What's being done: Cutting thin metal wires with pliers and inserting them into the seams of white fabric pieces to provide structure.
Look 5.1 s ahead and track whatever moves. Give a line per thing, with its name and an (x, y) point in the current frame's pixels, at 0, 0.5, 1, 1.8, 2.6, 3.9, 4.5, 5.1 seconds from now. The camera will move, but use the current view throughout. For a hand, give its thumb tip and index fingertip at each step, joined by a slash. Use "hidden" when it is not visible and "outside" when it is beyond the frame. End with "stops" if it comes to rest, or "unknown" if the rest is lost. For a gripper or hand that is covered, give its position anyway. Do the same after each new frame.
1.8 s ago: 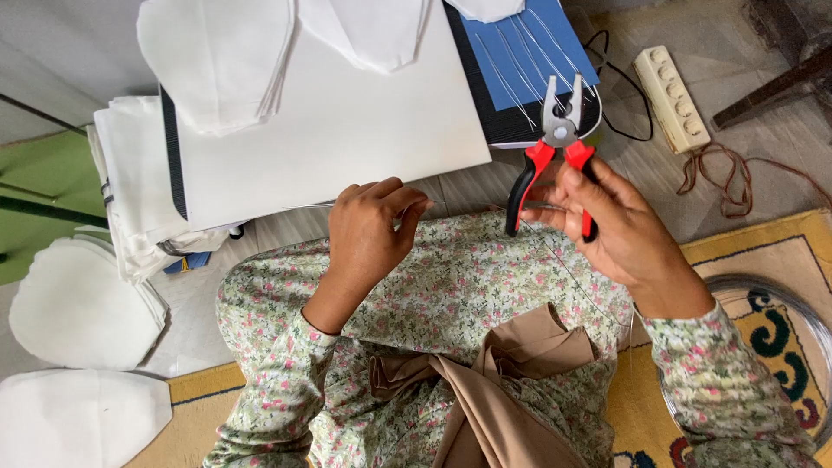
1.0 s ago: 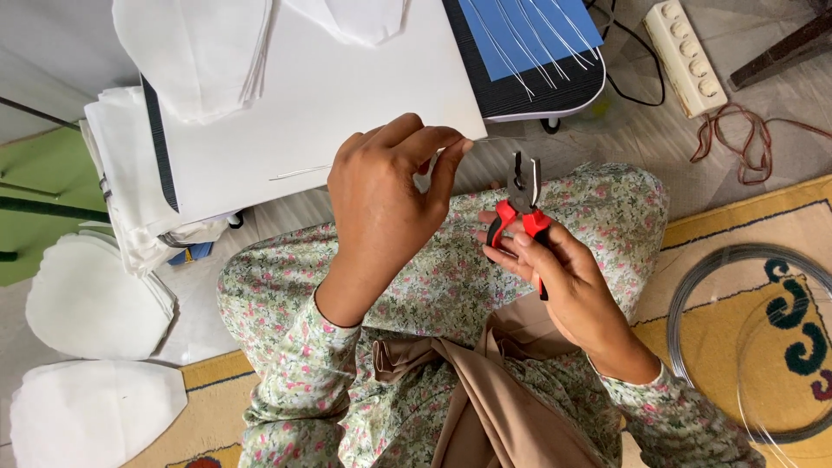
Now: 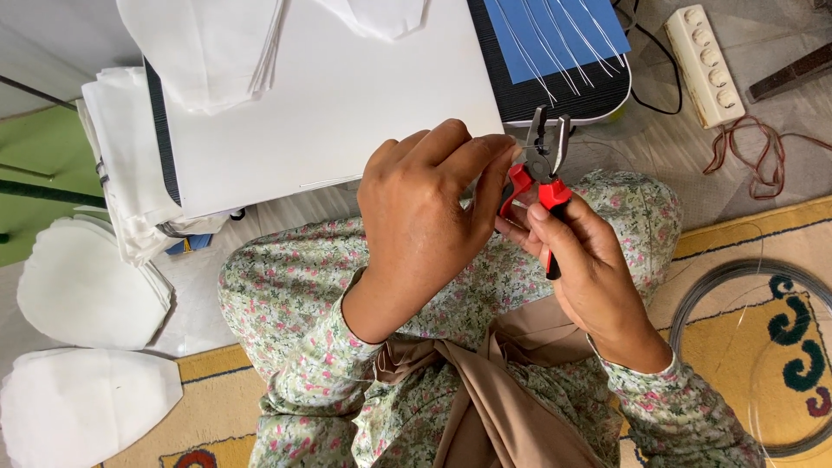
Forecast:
red and black pliers: (538, 182) (539, 182) (537, 180) (540, 180) (539, 180) (552, 187) (546, 181) (466, 147)
short thin wire piece: (410, 166) (413, 169) (414, 170) (416, 169) (415, 165) (422, 176) (420, 171) (365, 143)
long wire strand from coil: (585, 142) (587, 141) (590, 140) (592, 139) (586, 140) (600, 146) (593, 144) (499, 116)
left hand: (508, 148)/(510, 147) (511, 148)/(509, 148) (512, 146)/(506, 148) (516, 152)/(517, 132) (509, 152)/(514, 125) (521, 163)/(525, 138) (515, 159)/(517, 138) (431, 121)/(429, 115)
right hand: (538, 213)/(518, 189) (536, 211)/(517, 190) (531, 211)/(513, 193) (533, 212)/(515, 188) (529, 211)/(514, 176) (530, 208)/(524, 202) (507, 194)/(515, 165) (437, 162)/(449, 184)

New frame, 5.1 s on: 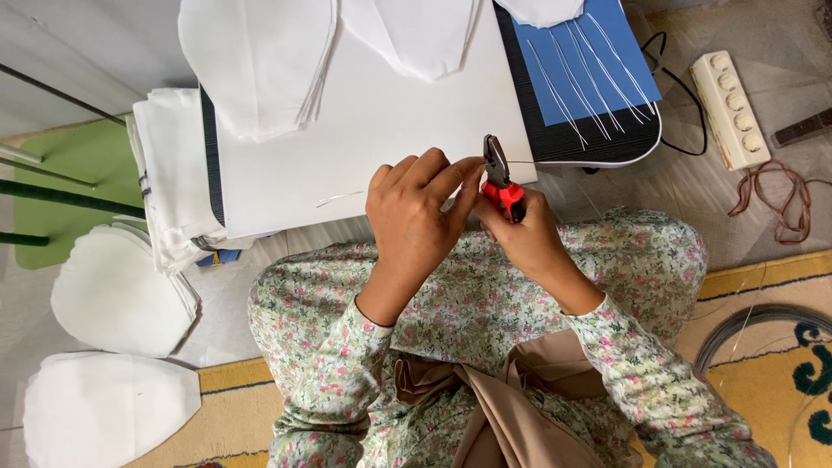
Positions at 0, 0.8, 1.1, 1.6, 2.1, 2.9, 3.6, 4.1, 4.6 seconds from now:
red and black pliers: (502, 187) (510, 179) (530, 169) (528, 217) (520, 245) (514, 246) (542, 231) (546, 257) (559, 154)
short thin wire piece: (406, 179) (411, 155) (397, 138) stops
short thin wire piece: hidden hidden hidden (443, 202) (443, 233) (448, 222) (454, 209) (456, 227) (435, 238)
long wire strand from coil: (539, 164) (547, 163) (564, 155) (575, 210) (593, 257) (589, 257) (579, 222) hidden hidden
left hand: (478, 169)/(477, 164) (460, 154)/(464, 150) (459, 154)/(452, 110) (586, 254)/(524, 186) (548, 256)/(518, 242) (546, 257)/(514, 240) (490, 214)/(505, 211) (503, 227)/(514, 227) (481, 239)/(496, 233)
right hand: (473, 200)/(484, 221) (484, 193)/(491, 216) (507, 178)/(509, 195) (508, 218)/(515, 226) (499, 261)/(506, 268) (495, 254)/(500, 263) (518, 233)/(527, 245) (543, 279)/(538, 285) (552, 171)/(550, 180)

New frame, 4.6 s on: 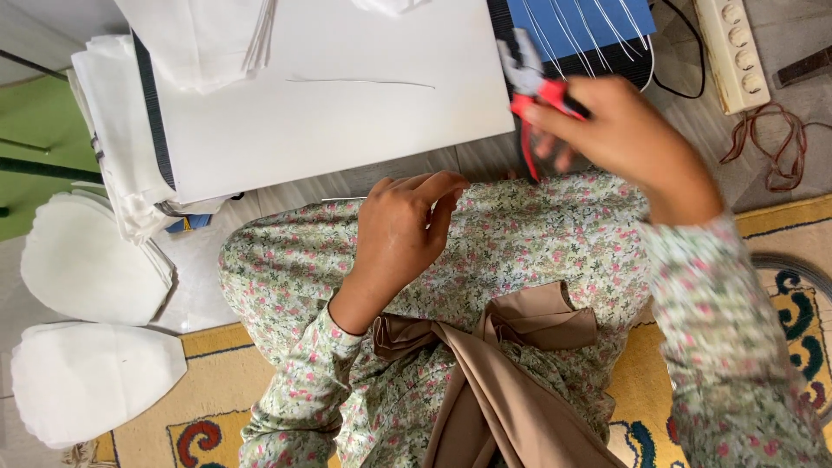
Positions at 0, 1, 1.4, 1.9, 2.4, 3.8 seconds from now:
red and black pliers: (534, 95) (463, 54) stops
short thin wire piece: (397, 194) (450, 191) (536, 224) (574, 217) (377, 82) (625, 174)
long wire strand from coil: hidden (546, 223) (589, 256) (592, 184) (592, 195) (638, 218)
left hand: (447, 195)/(463, 187) (475, 202)/(499, 201) (540, 215)/(575, 233) (576, 218)/(573, 202) (403, 78)/(409, 88) (616, 165)/(621, 142)
right hand: (526, 115)/(526, 126) (556, 226)/(546, 214) (597, 256)/(594, 251) (604, 187)/(601, 165) (606, 194)/(597, 186) (645, 141)/(649, 132)

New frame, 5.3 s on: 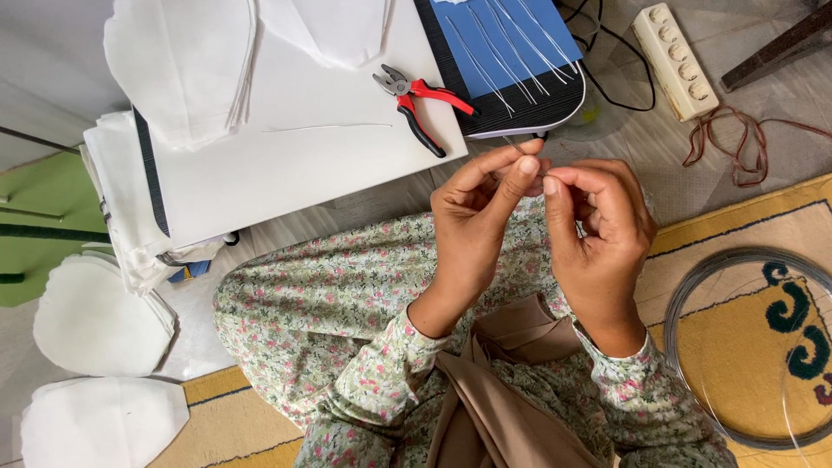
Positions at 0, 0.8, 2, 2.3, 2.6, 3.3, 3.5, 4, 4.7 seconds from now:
short thin wire piece: (543, 175) (539, 180) (470, 156) (466, 155) (473, 146) (463, 149) (462, 153) (462, 151) (433, 188)
long wire strand from coil: (559, 195) (552, 198) (525, 220) (525, 227) (539, 239) (537, 247) (539, 246) (555, 251) (518, 227)
left hand: (536, 160)/(533, 141) (527, 152)/(519, 135) (446, 126)/(440, 128) (446, 126)/(441, 123) (458, 140)/(466, 112) (466, 147)/(470, 139) (460, 146)/(466, 138) (498, 187)/(522, 167) (475, 203)/(479, 207)
right hand: (555, 176)/(555, 171) (545, 176)/(536, 173) (502, 196)/(481, 190) (497, 197)/(477, 192) (502, 194)/(485, 191) (510, 197)/(488, 194) (502, 203)/(496, 194) (506, 197)/(507, 199) (501, 221)/(494, 220)

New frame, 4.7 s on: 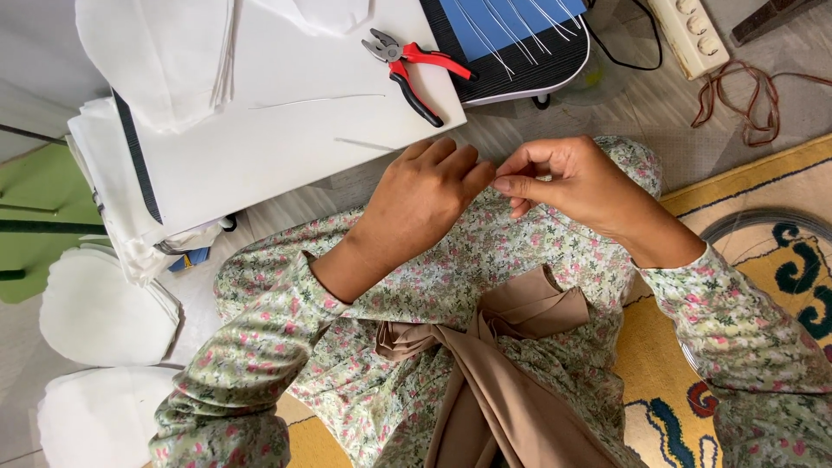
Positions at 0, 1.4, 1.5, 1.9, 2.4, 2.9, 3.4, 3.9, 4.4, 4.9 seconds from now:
red and black pliers: (404, 60) (403, 62) (405, 65) (676, 85) outside (677, 211) (441, 213) (415, 186) (384, 150) (381, 149)
short thin wire piece: (429, 155) (373, 194) (373, 192) (379, 163) (374, 13) (314, 103) (278, 129) (275, 139) (275, 154) (284, 160)
long wire strand from coil: (520, 192) (490, 242) (487, 240) (523, 239) (526, 29) (497, 51) (427, 95) (448, 81) (455, 85) (458, 92)
left hand: (474, 168)/(478, 172) (416, 212)/(412, 220) (412, 210)/(412, 221) (429, 183)/(445, 195) (443, 33)/(464, 23) (366, 85)/(381, 80) (341, 111)/(344, 111) (348, 119)/(344, 113) (337, 137)/(350, 118) (342, 148)/(363, 123)
right hand: (502, 187)/(495, 187) (405, 98)/(429, 52) (419, 76)/(427, 55) (648, 44)/(613, 59) (750, 197)/(800, 190) (644, 221)/(640, 199) (439, 224)/(448, 228) (423, 198)/(423, 188) (398, 169)/(398, 162) (393, 172)/(393, 173)

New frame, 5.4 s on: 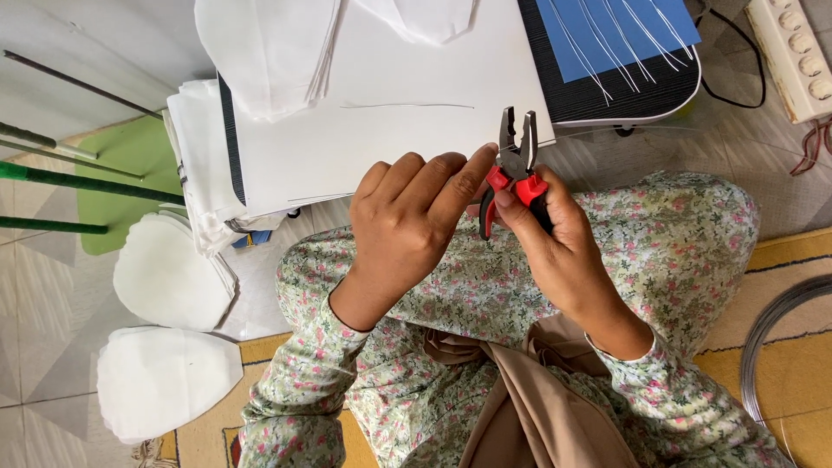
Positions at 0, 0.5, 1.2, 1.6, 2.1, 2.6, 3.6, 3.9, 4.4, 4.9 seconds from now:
short thin wire piece: (400, 179) (404, 187) (401, 195) (401, 196) (402, 197) (401, 200) (398, 203) (396, 205) (399, 206) (424, 168)
long wire strand from coil: (591, 130) (595, 140) (582, 142) (576, 144) (578, 145) (577, 145) (569, 148) (571, 147) (553, 143) (552, 130)
left hand: (472, 172)/(489, 149) (473, 184)/(495, 159) (469, 185)/(493, 158) (468, 184)/(495, 157) (468, 182)/(499, 157) (469, 186)/(496, 162) (468, 189)/(492, 163) (466, 195)/(487, 165) (465, 187)/(478, 166) (441, 160)/(455, 153)
right hand: (502, 187)/(504, 196) (504, 204)/(515, 219) (511, 207)/(522, 219) (510, 208)/(512, 208) (510, 208)/(521, 219) (510, 209)/(523, 224) (502, 208)/(510, 210) (501, 209)/(506, 210) (484, 204)/(483, 200) (484, 177)/(509, 198)

